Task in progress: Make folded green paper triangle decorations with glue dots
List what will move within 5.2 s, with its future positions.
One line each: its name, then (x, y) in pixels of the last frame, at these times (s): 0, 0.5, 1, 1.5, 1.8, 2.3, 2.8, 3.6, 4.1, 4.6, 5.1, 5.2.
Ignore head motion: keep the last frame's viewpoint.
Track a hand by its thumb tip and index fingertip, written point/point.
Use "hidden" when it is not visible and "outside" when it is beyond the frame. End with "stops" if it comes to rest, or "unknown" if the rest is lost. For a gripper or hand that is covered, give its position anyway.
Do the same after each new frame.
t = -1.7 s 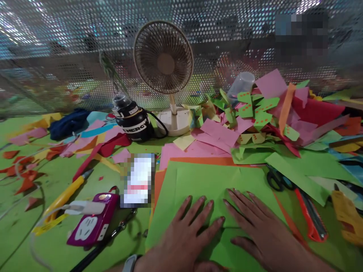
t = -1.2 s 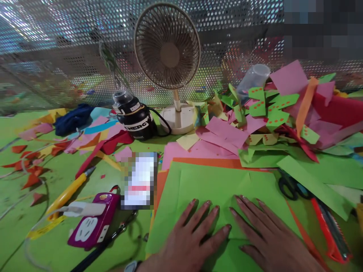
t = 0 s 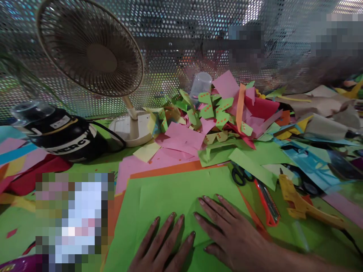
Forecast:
folded green paper: (184, 208) (184, 208) (184, 208) (184, 208) (184, 208) (184, 208) (184, 208) (182, 215) (178, 198) stops
left hand: (177, 256)/(193, 238) (177, 258)/(192, 238) outside/(194, 235) outside/(194, 235) outside/(194, 235) outside/(195, 238) outside/(194, 237) outside/(194, 238) outside/(188, 217) (176, 250)/(170, 212) (199, 226)/(180, 239) (198, 228)/(179, 239)
right hand: (204, 248)/(195, 217) (205, 247)/(195, 216) (205, 243)/(195, 216) (208, 251)/(195, 218) (215, 267)/(200, 216) (264, 224)/(243, 212) (230, 251)/(242, 243) (207, 258)/(229, 241) (196, 222)/(211, 211) (193, 224)/(205, 213) (193, 223)/(204, 212) (192, 227)/(205, 212)

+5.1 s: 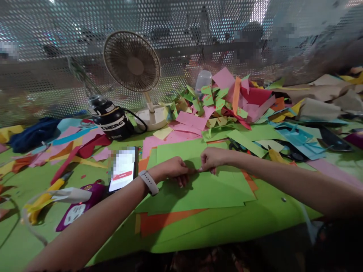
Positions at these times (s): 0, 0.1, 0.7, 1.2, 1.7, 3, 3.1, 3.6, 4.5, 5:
folded green paper: (185, 159) (185, 159) (188, 159) (186, 159) (178, 154) stops
orange and black utility knife: (257, 168) (257, 168) (257, 168) (257, 168) (255, 166) (241, 164) (239, 167) (234, 172) stops
left hand: (201, 174)/(188, 182) (201, 175)/(187, 182) (180, 179)/(160, 188) (158, 175)/(140, 184) (202, 193)/(200, 165) (193, 192)/(191, 162) (193, 192)/(192, 162) unknown
right hand: (198, 175)/(206, 169) (197, 176)/(206, 169) (212, 175)/(222, 168) (215, 171)/(226, 168) (252, 160)/(259, 160) (243, 169)/(247, 174) (240, 169)/(248, 175) (236, 172)/(246, 177) stops

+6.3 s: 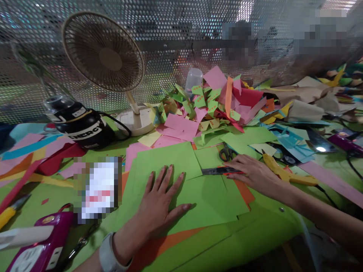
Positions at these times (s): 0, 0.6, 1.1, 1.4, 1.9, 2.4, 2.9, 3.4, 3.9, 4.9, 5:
orange and black utility knife: (222, 171) (218, 174) (215, 178) (212, 178) (208, 182) (206, 181) (209, 180) (202, 182) (198, 184) (192, 186) (191, 185)
left hand: (187, 206)/(185, 174) (187, 206)/(185, 174) (188, 206)/(185, 174) (189, 207)/(185, 173) (189, 206)/(181, 170) (190, 205)/(181, 170) (181, 207)/(172, 171) (177, 211)/(166, 173) (177, 211)/(166, 174) (167, 169)/(169, 154) (167, 169)/(168, 154)
right hand: (228, 175)/(222, 166) (224, 177)/(215, 168) (220, 181)/(211, 173) (218, 182)/(210, 175) (214, 185)/(206, 178) (212, 185)/(205, 178) (215, 183)/(209, 177) (209, 185)/(202, 178) (204, 187)/(197, 179) (198, 187)/(192, 180) (197, 187)/(192, 180)

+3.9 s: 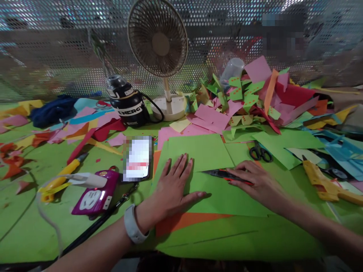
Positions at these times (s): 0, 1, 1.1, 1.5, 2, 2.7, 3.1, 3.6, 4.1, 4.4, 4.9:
folded green paper: (199, 153) (197, 153) (197, 153) (197, 153) (197, 153) (198, 152) (195, 153) (200, 156) (200, 156) (204, 161) (203, 159)
orange and black utility knife: (227, 175) (220, 173) (219, 173) (216, 174) (212, 177) (199, 176) (187, 189) (256, 152) (267, 158) stops
left hand: (203, 195)/(194, 160) (194, 155)/(196, 143) (194, 155)/(195, 142) (195, 156)/(196, 142) (194, 156)/(195, 142) (194, 156)/(196, 142) (194, 156)/(195, 143) (199, 168)/(200, 146) (204, 174)/(205, 150) (211, 196)/(213, 177) (194, 169)/(189, 178)
right hand: (232, 179)/(225, 171) (225, 178)/(218, 171) (224, 179)/(218, 171) (222, 180)/(216, 172) (216, 182)/(210, 174) (205, 183)/(198, 175) (197, 194)/(190, 184) (262, 157)/(257, 151) (228, 196)/(218, 172) (232, 188)/(224, 181) (229, 168)/(221, 157)

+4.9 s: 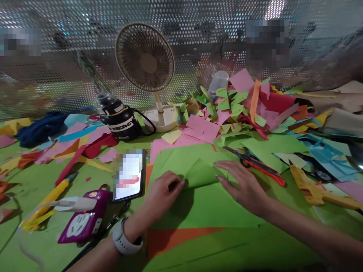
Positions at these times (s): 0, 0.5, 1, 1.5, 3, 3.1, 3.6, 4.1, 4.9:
left hand: (185, 182)/(181, 191) (182, 179)/(185, 169) (190, 195)/(192, 171) (191, 200)/(196, 178) (191, 202)/(196, 178) (191, 203)/(196, 178) (192, 203)/(196, 176) (191, 200)/(194, 176) (190, 200)/(192, 175)
right hand: (218, 179)/(211, 167) (202, 198)/(196, 174) (203, 195)/(196, 174) (201, 197)/(196, 173) (201, 197)/(197, 175) (201, 197)/(198, 174) (201, 195)/(197, 174) stops

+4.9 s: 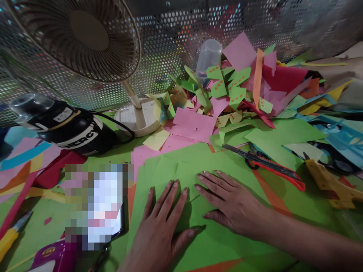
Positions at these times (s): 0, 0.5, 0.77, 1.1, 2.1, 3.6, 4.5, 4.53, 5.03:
left hand: (191, 224)/(189, 192) (191, 222)/(188, 190) (190, 224)/(187, 191) (189, 223)/(191, 193) (188, 225)/(191, 193) (201, 249)/(190, 191) (201, 257)/(191, 193) (200, 258)/(190, 194) outside/(184, 198)
right hand: (204, 216)/(195, 189) (204, 215)/(196, 188) (204, 218)/(196, 188) (204, 222)/(195, 189) (206, 226)/(198, 188) (218, 224)/(209, 183) (206, 237)/(200, 183) (209, 235)/(202, 182) (211, 233)/(206, 181)

